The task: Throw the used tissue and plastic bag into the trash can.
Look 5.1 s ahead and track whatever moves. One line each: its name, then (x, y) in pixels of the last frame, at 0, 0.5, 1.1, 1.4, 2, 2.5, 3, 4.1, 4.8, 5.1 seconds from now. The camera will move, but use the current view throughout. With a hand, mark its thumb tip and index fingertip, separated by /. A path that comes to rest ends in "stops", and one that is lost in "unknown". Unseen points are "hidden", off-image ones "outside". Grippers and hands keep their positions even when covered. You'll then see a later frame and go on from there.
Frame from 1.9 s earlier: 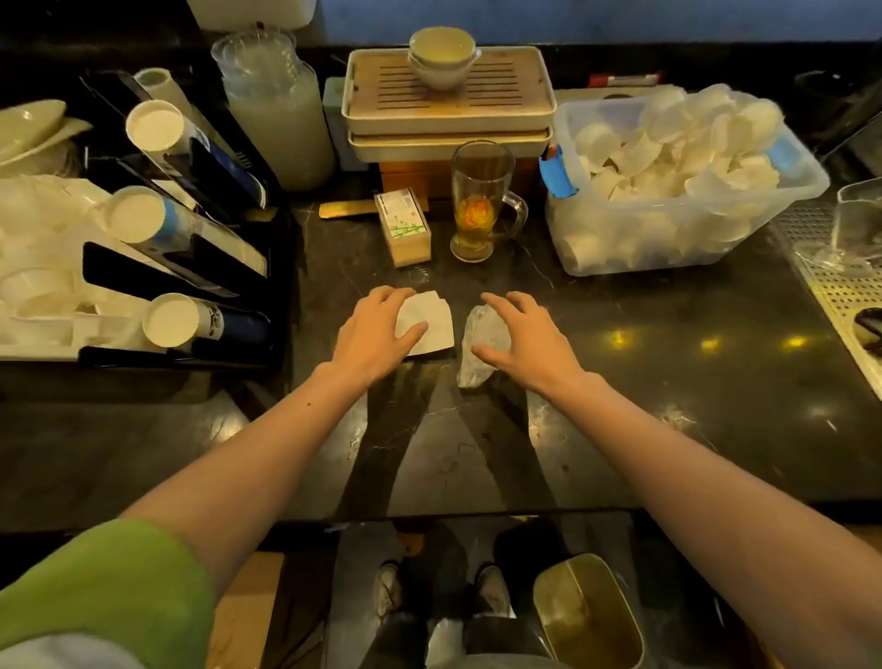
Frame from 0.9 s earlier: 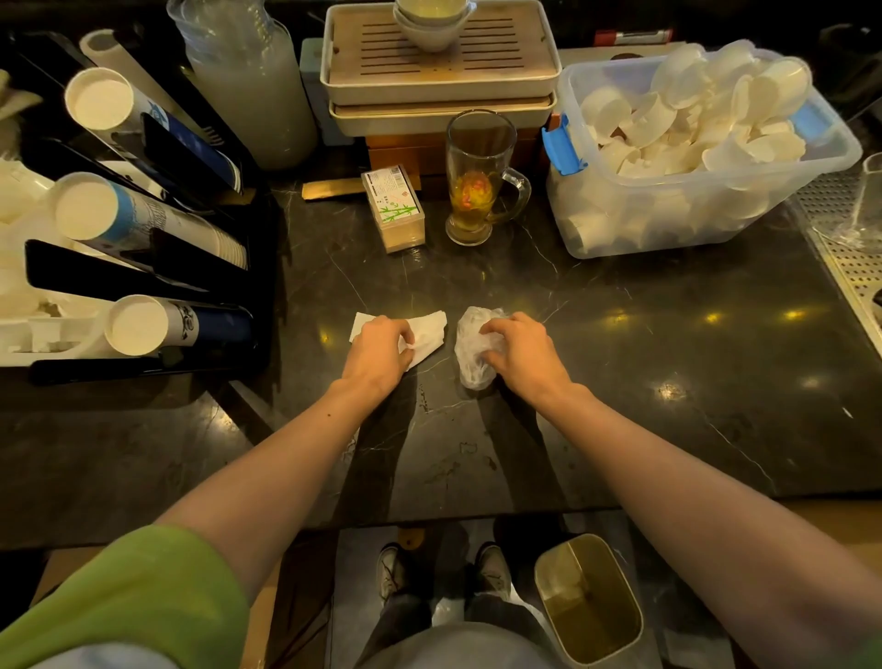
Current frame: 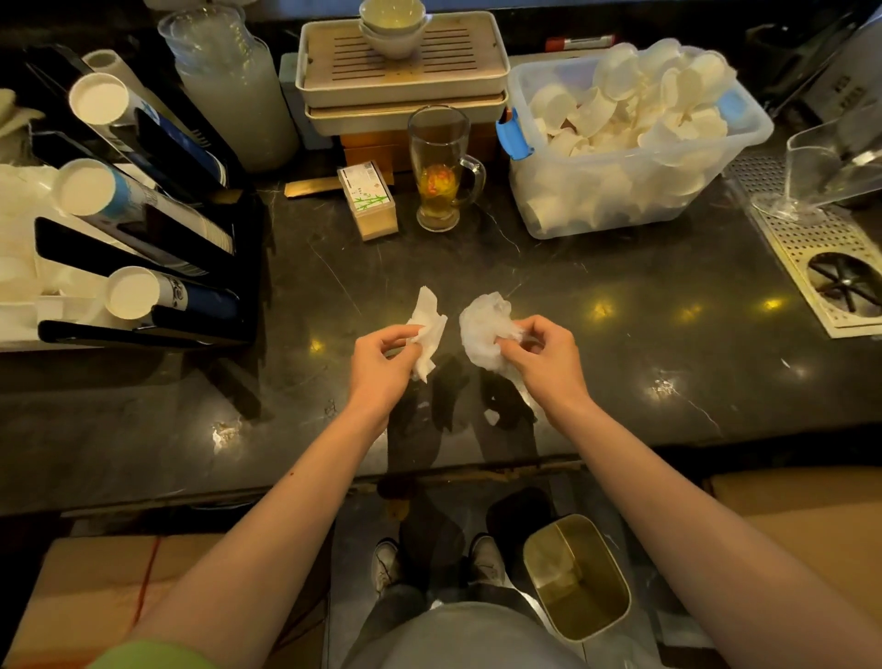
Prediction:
white paper tissue: (427, 331) (512, 404) (583, 574) (639, 625) (695, 645) (619, 596) (568, 569) (559, 574) stops
crumpled clear plastic bag: (488, 332) (578, 426) (642, 605) outside (735, 666) (646, 619) (589, 590) (577, 579) stops
left hand: (423, 346)/(425, 329) (514, 442)/(505, 406) (577, 617)/(578, 571) outside/(636, 623) outside/(691, 641) (624, 620)/(612, 589) (569, 581)/(567, 560) (575, 578)/(574, 568) (697, 638)/(686, 608) outside
right hand: (503, 341)/(506, 337) (591, 433)/(585, 407) (663, 645)/(668, 606) outside outside (664, 646)/(664, 629) (601, 600)/(602, 590) (594, 598)/(596, 585) (727, 664)/(735, 638) outside

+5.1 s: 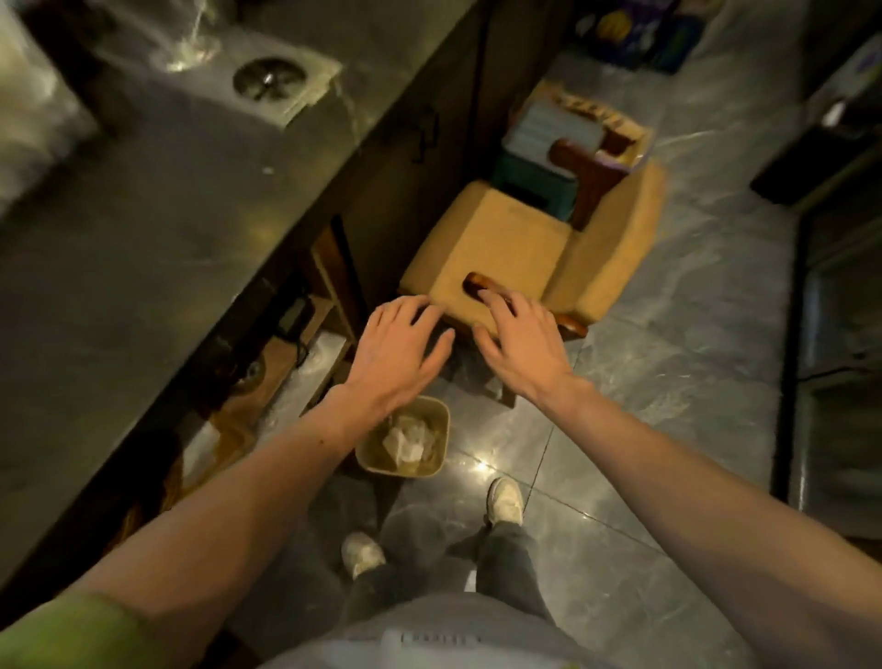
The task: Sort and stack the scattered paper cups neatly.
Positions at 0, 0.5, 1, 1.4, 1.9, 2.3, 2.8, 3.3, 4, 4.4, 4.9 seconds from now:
left hand: (447, 332)/(440, 308) (787, 245)/(765, 215) outside outside outside outside outside outside outside outside outside
right hand: (477, 324)/(484, 294) (850, 254)/(875, 220) outside outside outside outside outside outside outside outside outside

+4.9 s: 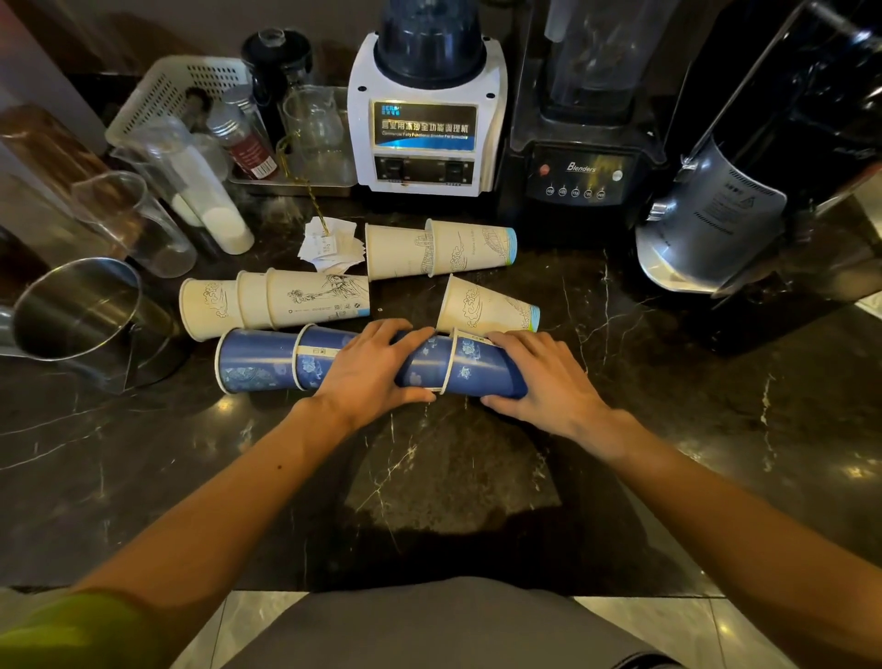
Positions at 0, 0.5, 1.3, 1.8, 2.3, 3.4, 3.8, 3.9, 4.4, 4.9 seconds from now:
stack of blue paper cups: (335, 359) (325, 365) (327, 358) (334, 369) (349, 368) (388, 340) (406, 338) (418, 342) (429, 333) (432, 337)
single blue paper cup: (489, 368) (473, 375) (479, 376) (454, 379) (455, 379) (438, 362) (422, 395) (423, 399) (431, 390) (432, 392)
left hand: (429, 395)/(426, 321) (383, 407)/(376, 322) (361, 391)/(335, 315) (372, 408)/(357, 328) (270, 352)/(287, 349) (397, 351)/(371, 312) (411, 365)/(384, 297) (418, 373)/(395, 297) (426, 363)/(413, 290) (424, 375)/(399, 293)
right hand: (483, 401)/(488, 333) (467, 409)/(455, 328) (448, 403)/(449, 337) (424, 410)/(421, 346) (426, 410)/(425, 346) (396, 388)/(418, 303) (406, 392)/(430, 308) (421, 397)/(442, 301) (454, 362)/(447, 290) (451, 364)/(462, 290)

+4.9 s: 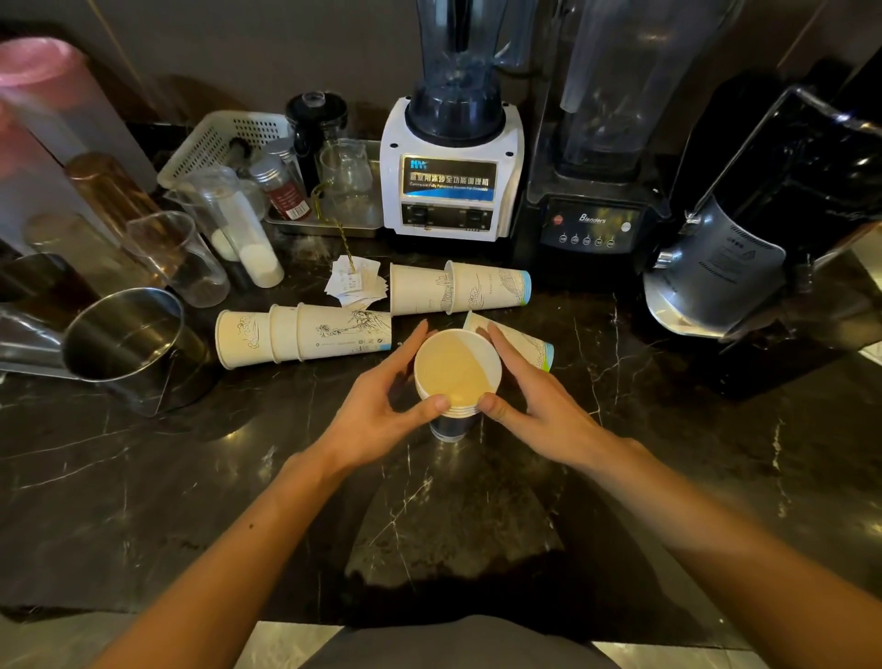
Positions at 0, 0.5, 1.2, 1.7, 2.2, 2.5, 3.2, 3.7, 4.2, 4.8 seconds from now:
stack of blue paper cups: (456, 371) (444, 372) (399, 369) (232, 381) (217, 399) stops
single blue paper cup: (451, 425) (439, 429) (402, 424) (272, 436) (276, 430) stops
white paper cup with green and blue base: (518, 345) (518, 345) (518, 345) (518, 345) (518, 345) (518, 345) (482, 346) (443, 346) (439, 350) (437, 352)
pair of white paper cups with blue base: (459, 287) (459, 287) (459, 287) (459, 287) (459, 287) (459, 287) (459, 287) (459, 287) (444, 291) (489, 327)
left hand: (447, 407)/(425, 329) (444, 415)/(424, 338) (401, 422)/(372, 344) (240, 440)/(204, 374) (244, 449)/(168, 356) (350, 343)/(317, 286) (486, 345)/(441, 346) (448, 337)/(425, 332) (442, 341)/(418, 337) (446, 349)/(426, 334)
right hand: (473, 397)/(483, 328) (457, 402)/(466, 338) (408, 416)/(424, 343) (262, 425)/(260, 357) (310, 422)/(307, 351) (437, 358)/(442, 305) (487, 374)/(499, 326) (485, 307)/(489, 265) (471, 319)/(466, 269) (501, 360)/(513, 306)

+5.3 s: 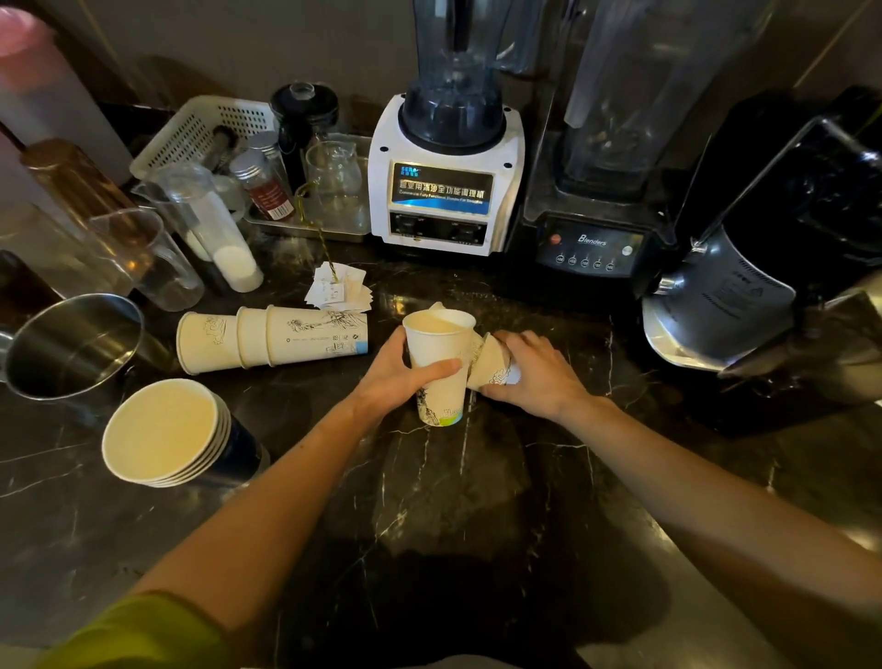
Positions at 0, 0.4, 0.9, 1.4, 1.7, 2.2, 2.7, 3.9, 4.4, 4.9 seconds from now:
white paper cup with green and blue base: (440, 364) (449, 370) (407, 316) (440, 298) (464, 332) (501, 363) (514, 366) (332, 386) (344, 388) (350, 389)
pair of white paper cups with blue base: (491, 361) (495, 373) (499, 358) (486, 368) (491, 384) (504, 408) (506, 411) (346, 432) stops
pair of white paper cups with bamboo print: (303, 335) (303, 335) (303, 335) (303, 335) (303, 335) (303, 335) (303, 335) (303, 335) (294, 329) (324, 331)
white paper cup with ink drawing: (208, 342) (208, 342) (208, 342) (208, 342) (208, 342) (208, 342) (208, 342) (208, 342) (202, 333) (237, 323)
left hand: (458, 363)/(426, 322) (458, 370)/(446, 335) (406, 316)/(395, 299) (461, 333)/(405, 254) (477, 377)/(444, 294) (502, 402)/(484, 324) (509, 386)/(493, 325) (349, 433)/(300, 362) (355, 432)/(308, 364) (365, 433)/(316, 364)
right hand: (480, 390)/(497, 329) (469, 394)/(475, 324) (485, 383)/(498, 319) (468, 381)/(501, 320) (476, 393)/(501, 334) (538, 362)/(526, 340) (521, 408)/(539, 331) (334, 329)/(333, 281) (291, 349)/(277, 293) (332, 351)/(312, 296)

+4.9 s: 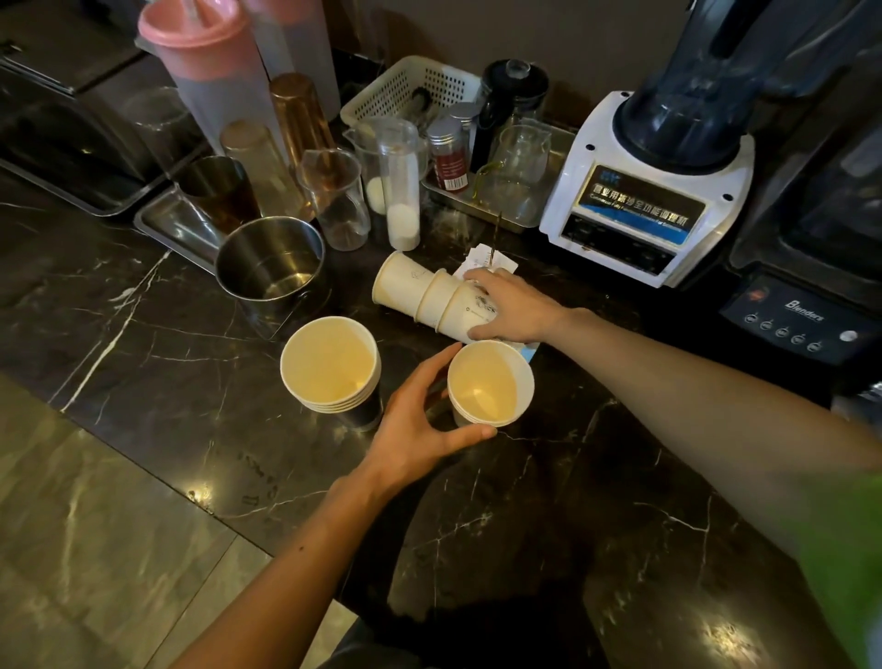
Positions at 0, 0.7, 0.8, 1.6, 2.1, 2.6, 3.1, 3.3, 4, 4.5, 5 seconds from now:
white paper cup with green and blue base: (491, 382) (501, 386) (513, 387) (572, 410) (562, 418) hidden hidden hidden hidden hidden hidden
pair of white paper cups with blue base: (477, 423) (492, 433) (501, 435) (552, 458) (553, 458) (550, 457) (550, 458) (550, 455) (551, 447) (549, 451) (542, 456)
pair of white paper cups with bamboo print: (467, 313) (585, 401) (600, 414) (681, 389) (634, 359) (559, 383) (564, 396) (567, 396) (561, 395) (558, 394) (544, 411)
white paper cup with ink drawing: (401, 283) (514, 335) (533, 341) (596, 410) (596, 410) (596, 410) (596, 410) (596, 410) (539, 332) (724, 343) (702, 460)
left hand: (493, 430)/(463, 345) (510, 437)/(480, 350) (517, 439)/(488, 350) (570, 462)/(548, 372) (577, 461)/(551, 372) (561, 456)/(534, 340) (563, 432)/(557, 355) (563, 433)/(556, 360) (561, 435)/(541, 354) (562, 438)/(542, 353) (557, 441)/(535, 349)
right hand: (468, 335)/(465, 275) (578, 413)/(574, 338) (589, 424)/(593, 348) (681, 417)/(768, 335) (628, 403)/(720, 314) (583, 438)/(601, 378) (576, 429)/(598, 363) (585, 426)/(600, 360) (518, 355)/(534, 300) (633, 328)/(702, 237) (595, 407)/(648, 302)

